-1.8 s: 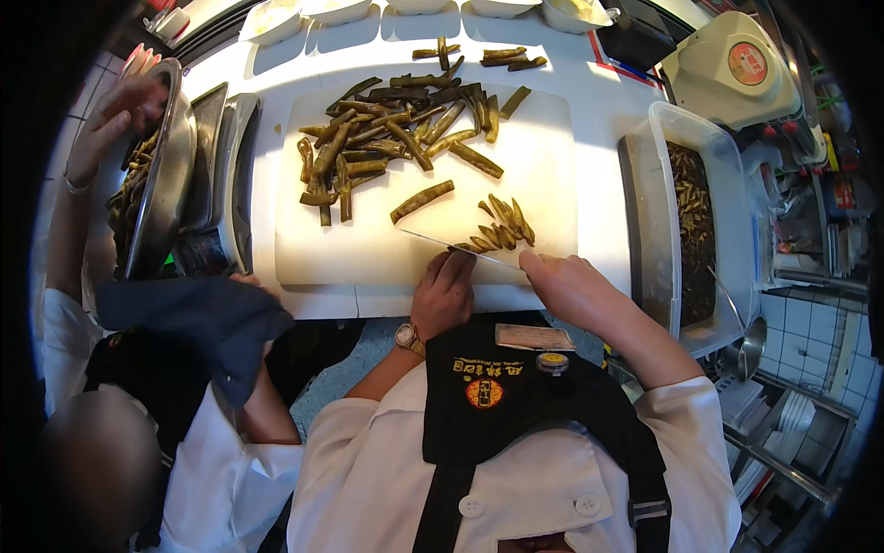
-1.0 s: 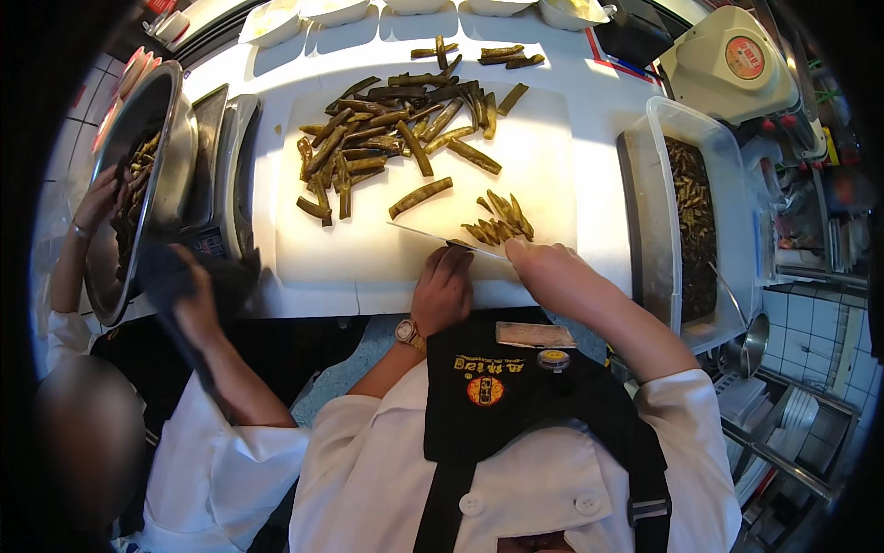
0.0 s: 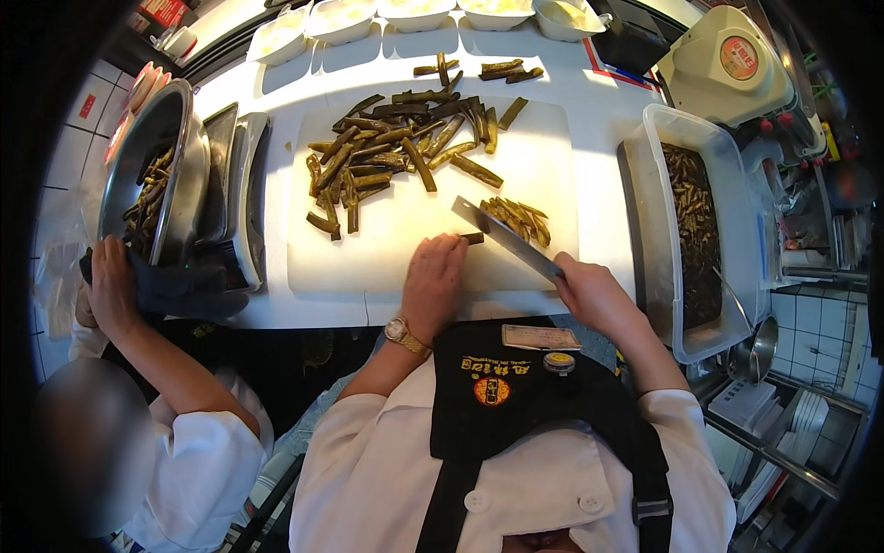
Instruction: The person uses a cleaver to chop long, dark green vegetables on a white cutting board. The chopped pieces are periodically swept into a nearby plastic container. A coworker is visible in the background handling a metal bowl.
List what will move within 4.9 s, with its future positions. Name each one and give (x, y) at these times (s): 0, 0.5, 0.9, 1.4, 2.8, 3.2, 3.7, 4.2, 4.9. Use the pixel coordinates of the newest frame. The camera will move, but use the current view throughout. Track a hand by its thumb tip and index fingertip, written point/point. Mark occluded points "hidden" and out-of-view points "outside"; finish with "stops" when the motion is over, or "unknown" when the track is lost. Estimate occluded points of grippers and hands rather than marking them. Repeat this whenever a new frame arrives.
cleaver with red handle: (511, 241) (463, 234) (469, 243) (465, 244) (452, 235) (442, 238) (445, 239) (569, 241) (745, 247)
long dark green vegetable: (454, 241) (454, 244) (448, 245) (443, 246) (434, 251) (430, 252) (433, 245) hidden hidden
pile of chopped green slices: (518, 220) (515, 221) (515, 221) (515, 221) (515, 221) (515, 221) (515, 221) (524, 224) (752, 221)
left hand: (458, 266)/(464, 241) (478, 273)/(475, 245) (470, 274)/(469, 244) (462, 275)/(460, 246) (437, 281)/(447, 256) (435, 283)/(444, 260) (432, 280)/(435, 260) (528, 243)/(499, 192) (747, 226)/(752, 200)
right hand: (558, 280)/(564, 274) (530, 265)/(528, 259) (537, 268)/(535, 264) (534, 268)/(532, 263) (514, 265)/(511, 259) (507, 265)/(504, 261) (504, 268)/(504, 258) (570, 280)/(571, 277) (711, 287)/(718, 273)

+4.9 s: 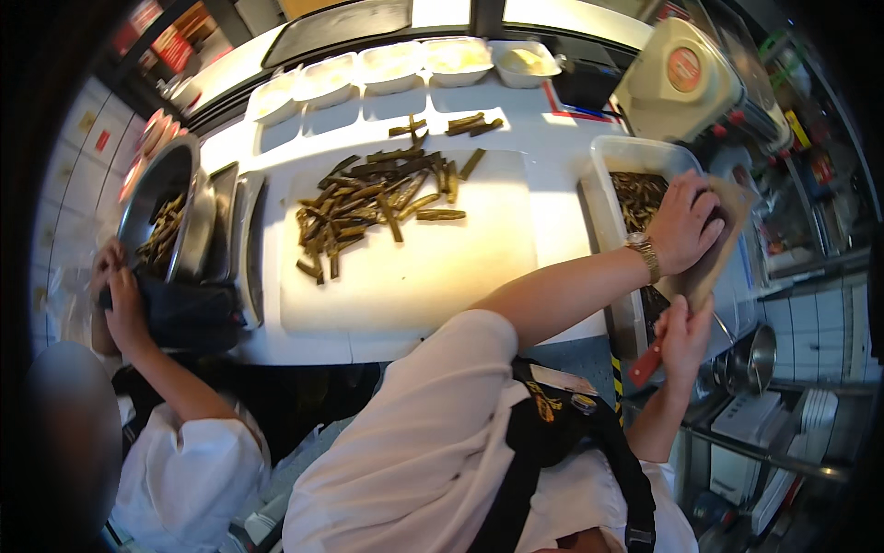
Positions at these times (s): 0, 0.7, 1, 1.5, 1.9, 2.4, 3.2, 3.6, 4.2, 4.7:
cleaver with red handle: (704, 252) (508, 237) (514, 248) (514, 252) (506, 265) (477, 274) (468, 281) (470, 262) (469, 268) (459, 275)
long dark green vegetable: (441, 214) (441, 214) (441, 214) (450, 248) (459, 279) (455, 278) (453, 279) (452, 278) (449, 278) (443, 281)
long dark green vegetable: (418, 203) (418, 203) (418, 203) (427, 226) stops
left hand: (705, 231)/(705, 204) (449, 286)/(444, 255) (444, 295)/(433, 262) (448, 258)/(450, 239) (478, 313)/(471, 274) (467, 311)/(465, 281) (468, 310)/(466, 284) (465, 310)/(464, 285) (456, 309)/(457, 284) (445, 313)/(451, 287)
right hand: (675, 298)/(682, 283) (531, 287)/(528, 272) (534, 297)/(534, 283) (535, 303)/(536, 289) (540, 311)/(536, 296) (530, 317)/(521, 301) (525, 315)/(523, 307) (513, 303)/(514, 297) (513, 308)/(513, 303) (508, 309)/(511, 304)

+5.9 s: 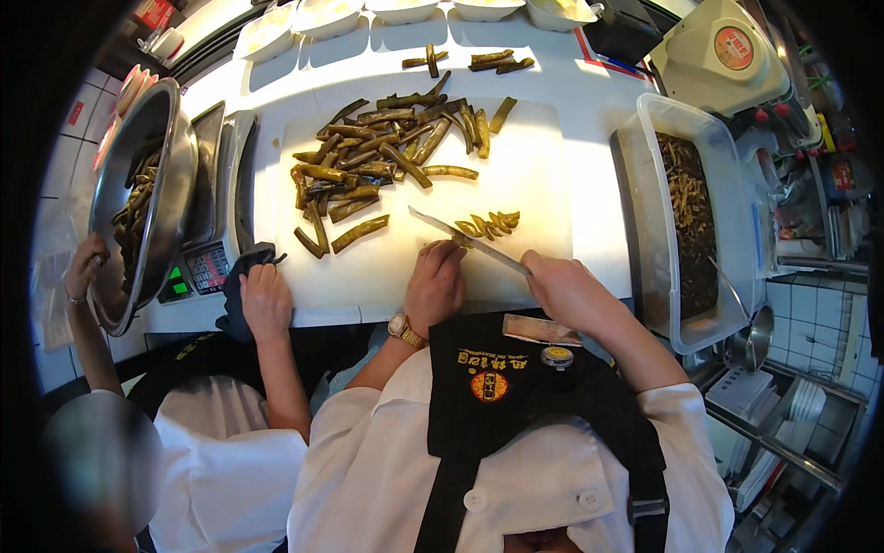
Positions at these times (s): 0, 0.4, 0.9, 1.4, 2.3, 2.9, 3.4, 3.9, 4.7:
cleaver with red handle: (474, 243) (496, 247) (521, 236) (496, 241) (490, 220) (476, 233) (469, 234) (464, 241) (520, 230)
long dark green vegetable: (450, 171) (450, 171) (473, 235) (476, 235) (469, 238) (460, 240) (459, 241) (452, 242) hidden
long dark green vegetable: (407, 166) (407, 166) (407, 166) (407, 166) (407, 166) (407, 166) (407, 166) (407, 166) (420, 179)
pile of chopped green slices: (490, 225) (490, 225) (521, 202) stops
left hand: (450, 268)/(459, 248) (420, 188)/(430, 171) (470, 258)/(479, 230) (486, 268)/(480, 239) (465, 264)/(472, 240) (458, 265)/(465, 243) (456, 266)/(464, 247) (455, 267)/(462, 254) (420, 188)/(430, 177)
right hand: (533, 278)/(535, 273) (548, 281)/(550, 274) (565, 278)/(567, 272) (562, 278)/(559, 270) (542, 260)/(543, 256) (538, 264)/(538, 261) (534, 261)/(534, 258) (527, 265)/(531, 261) (564, 270)/(569, 263)

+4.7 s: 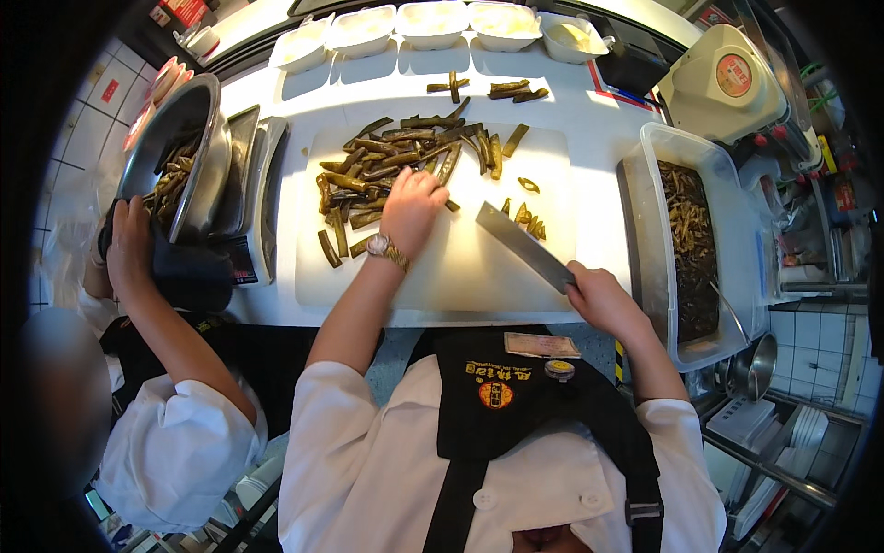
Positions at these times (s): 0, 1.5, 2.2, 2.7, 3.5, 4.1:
cleaver with red handle: (528, 249) (491, 236) (479, 254) (472, 253) (461, 247) (464, 246)
long dark green vegetable: (437, 194) (467, 254) (464, 255) (462, 256) (451, 257) (448, 258)
left hand: (436, 204)/(446, 195) (483, 281)/(483, 254) (471, 286)/(473, 261) (465, 287)/(466, 260) (454, 286)/(462, 260) (452, 290)/(457, 266)
right hand: (567, 288)/(572, 282) (539, 279)/(539, 273) (539, 280)/(540, 276) (533, 279)/(534, 275) (520, 274)/(521, 269) (524, 278)/(523, 274)

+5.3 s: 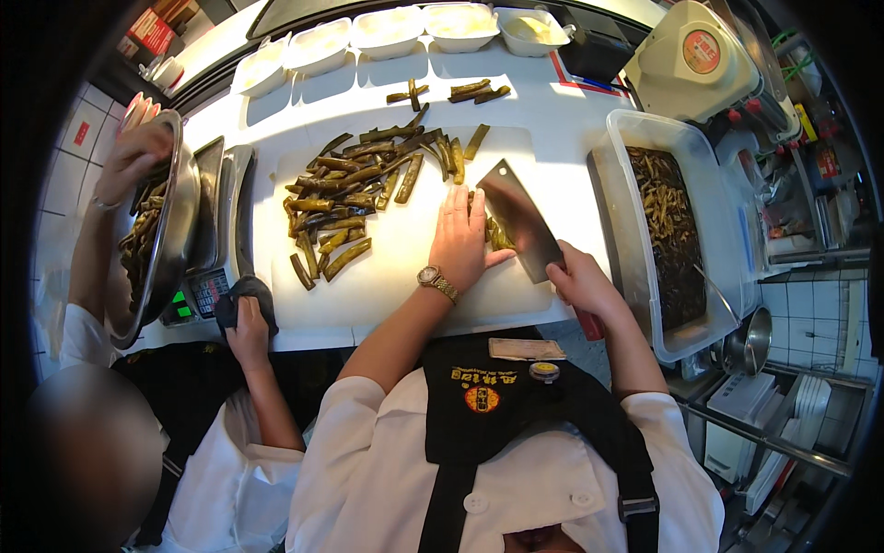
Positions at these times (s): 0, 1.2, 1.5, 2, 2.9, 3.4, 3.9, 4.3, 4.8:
cleaver with red handle: (522, 224) (687, 225) (580, 201) (534, 222) (515, 257) (518, 253) (495, 268) (492, 248) (486, 267)
long dark green vegetable: (475, 141) (475, 141) (480, 150) (469, 212) (476, 262) stops
long yellowish green vegetable: (457, 160) (457, 160) (450, 184) (439, 225) (438, 229) (428, 222) stops
long dark green vegetable: (447, 153) (447, 153) (439, 179) (424, 225) (425, 225) (414, 220) stops
long dark green vegetable: (441, 160) (441, 160) (429, 183) (411, 222) (404, 215) stops
left hand: (510, 249)/(477, 192) (564, 147)/(556, 128) (463, 163)/(465, 156) (464, 229)/(467, 215) (464, 275)/(471, 256) (437, 258)/(447, 247) (474, 287)/(484, 263) stops
right hand: (548, 268)/(549, 257) (655, 284)/(662, 269) (579, 264)/(580, 253) (555, 272)/(556, 262) (559, 300)/(551, 286) (558, 300)/(551, 283) (548, 308)/(541, 291) (538, 295)/(536, 286) (536, 297)/(531, 287)

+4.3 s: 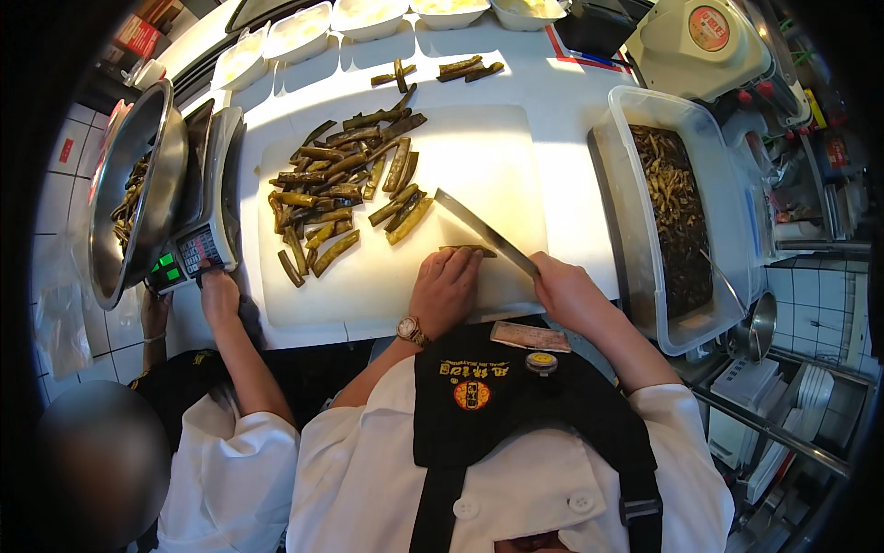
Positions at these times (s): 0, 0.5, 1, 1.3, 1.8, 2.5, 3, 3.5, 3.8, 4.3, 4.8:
cleaver with red handle: (489, 235) (484, 256) (475, 259) (484, 242) (480, 244) (475, 272) (518, 238) (515, 238) (509, 238) (471, 257) (471, 235)
long yellowish green vegetable: (410, 220) (410, 220) (410, 220) (410, 220) (410, 220) (410, 220) (440, 250) (441, 259) (435, 263) (435, 255) (429, 251)
pile of chopped green slices: hidden (484, 242) (484, 242) (484, 242) (484, 242) (484, 242) (491, 231) (496, 222) (499, 218) (491, 217) (491, 217)
left hand: (470, 279)/(478, 253) (469, 278)/(475, 254) (465, 280)/(468, 255) (461, 281)/(466, 254) (455, 282)/(457, 257) (402, 240)/(405, 225) (439, 265)/(446, 240) (485, 275)/(479, 239) (462, 271)/(462, 244) (465, 281)/(462, 253) (452, 280)/(456, 254)
right hand: (538, 284)/(537, 274) (537, 286)/(531, 275) (541, 297)/(535, 286) (539, 287)/(536, 280) (534, 288)/(532, 279) (537, 298)/(538, 292) (563, 280)/(566, 272) (561, 280)/(562, 270) (557, 281)/(555, 270) (545, 280)/(541, 273) (531, 274)/(527, 265)

